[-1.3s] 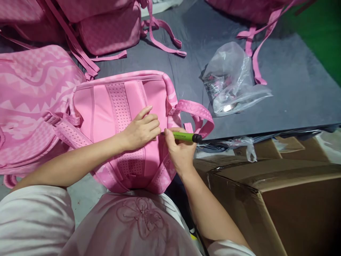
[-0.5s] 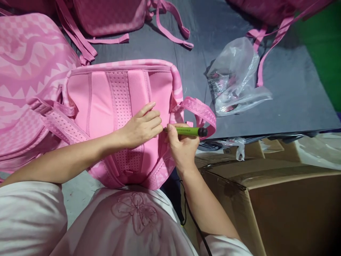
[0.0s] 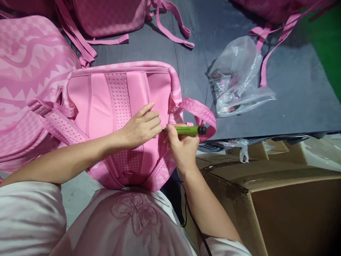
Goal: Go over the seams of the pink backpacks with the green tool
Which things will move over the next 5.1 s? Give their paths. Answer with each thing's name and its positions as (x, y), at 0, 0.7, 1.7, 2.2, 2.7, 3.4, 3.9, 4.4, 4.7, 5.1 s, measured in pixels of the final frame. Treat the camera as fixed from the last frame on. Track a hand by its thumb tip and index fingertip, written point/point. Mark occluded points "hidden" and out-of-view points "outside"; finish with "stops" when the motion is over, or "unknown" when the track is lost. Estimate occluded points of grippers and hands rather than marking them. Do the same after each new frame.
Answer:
green pen-shaped tool: (186, 130) (181, 130) (239, 201) (173, 163) (157, 152) (177, 149) (160, 137) (153, 136) (156, 138) (156, 139)
pink backpack: (125, 124) (121, 138) (173, 213) (146, 188) (143, 161) (142, 155) (140, 150) (136, 147) stops
left hand: (160, 130)/(154, 130) (159, 130)/(156, 129) (169, 174)/(155, 170) (155, 124)/(177, 92) (144, 126)/(165, 86) (145, 122)/(163, 91) (146, 119)/(161, 87) (141, 117)/(157, 89) stops
right hand: (169, 125)/(167, 130) (168, 124)/(164, 128) (219, 180)/(242, 184) (163, 149)/(162, 146) (152, 149)/(144, 144) (159, 145)/(164, 130) (153, 138)/(146, 133) (150, 139)/(141, 133) stops

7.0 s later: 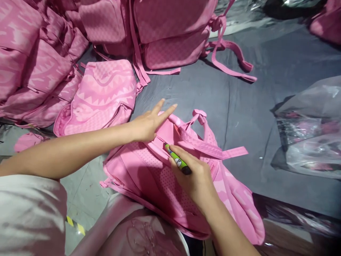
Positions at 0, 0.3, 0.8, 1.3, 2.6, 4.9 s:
green pen-shaped tool: (177, 159) (172, 154) (169, 150) (162, 145) (161, 143) outside
pink backpack: (173, 179) (172, 176) (172, 176) (173, 173) (172, 172) (154, 172)
left hand: (151, 132)/(177, 106) (150, 133)/(172, 106) (150, 130)/(172, 106) (151, 129)/(171, 106) (150, 129)/(171, 107) (152, 127)/(167, 106)
right hand: (171, 158)/(165, 145) (166, 153)/(161, 142) (165, 148)/(159, 139) (159, 144)/(155, 136) (156, 143)/(152, 134) outside

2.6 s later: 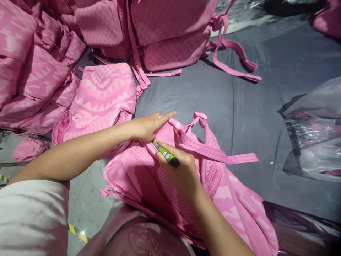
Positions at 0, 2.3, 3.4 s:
green pen-shaped tool: (166, 154) outside (234, 190)
pink backpack: (178, 185) (158, 183) (163, 207)
black and pink card tag: hidden outside (187, 165)
left hand: (153, 137)/(173, 114) (154, 135)/(169, 113) (144, 162)/(144, 146)
right hand: (160, 154)/(155, 145) outside (202, 174)/(202, 176)

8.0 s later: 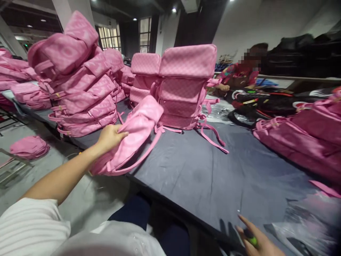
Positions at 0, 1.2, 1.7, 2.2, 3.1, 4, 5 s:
green pen-shaped tool: (249, 236) (203, 216) (194, 220) (192, 216) (183, 191) (172, 157) (185, 199)
pink backpack: (131, 139) (165, 182) (162, 189) (159, 182) (157, 177) (155, 173) (154, 174)
left hand: (127, 132)/(124, 132) (192, 190)/(192, 181) (175, 165)/(167, 157) (171, 187)/(174, 181) (170, 177)/(168, 178) (154, 153)/(156, 147) (139, 166)/(138, 164)
right hand: (238, 223)/(234, 215) (200, 209)/(204, 207) (193, 215)/(195, 205) (191, 210)/(193, 202) (176, 182)/(175, 184) (163, 152)/(159, 149) (182, 189)/(180, 185)

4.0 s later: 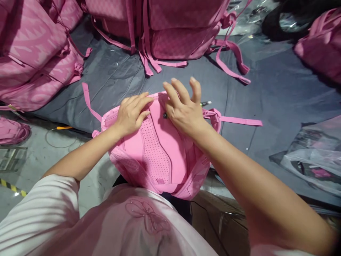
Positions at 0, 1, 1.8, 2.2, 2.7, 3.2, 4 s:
green pen-shaped tool: (181, 111) (203, 165) (222, 153) (232, 154) (233, 153) (220, 153) (216, 148)
pink backpack: (159, 146) (157, 145) (161, 147) (160, 147) (156, 138) (155, 135) (152, 133)
left hand: (151, 112)/(152, 99) (133, 135)/(130, 132) (75, 147)/(74, 147) (133, 92)/(131, 95) (185, 148)/(180, 139) (185, 143)/(181, 145) (183, 142)/(180, 145)
right hand: (166, 105)/(157, 101) (199, 152)/(196, 149) (210, 150)/(216, 133) (219, 149)/(232, 141) (214, 145)/(209, 148) (200, 146)/(199, 148) (199, 142)/(194, 145)

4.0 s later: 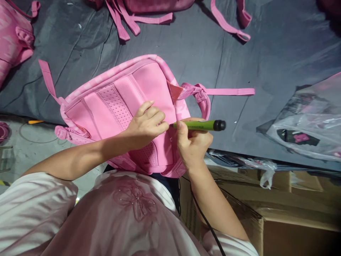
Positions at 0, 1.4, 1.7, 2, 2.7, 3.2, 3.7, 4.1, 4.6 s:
green pen-shaped tool: (198, 125) (180, 153) (177, 175) (168, 157) (185, 149) (182, 107) (182, 109) (182, 110) (185, 120)
pink backpack: (128, 117) (133, 130) (150, 152) (151, 152) (155, 144) (156, 143) (155, 141) (156, 141) (153, 142)
left hand: (163, 123)/(161, 126) (154, 126)/(146, 122) (154, 162)/(134, 157) (157, 115)/(187, 83) (163, 115)/(198, 89) (164, 114)/(186, 76) (158, 106)/(176, 78) (161, 111)/(179, 79) (162, 105)/(177, 81)
right hand: (179, 121)/(176, 125) (171, 144)/(184, 129) (164, 162)/(156, 159) (163, 149)/(154, 147) (170, 143)/(182, 125) (164, 113)/(181, 98) (173, 120)/(180, 97) (174, 117)/(182, 100) (177, 123)/(173, 115)

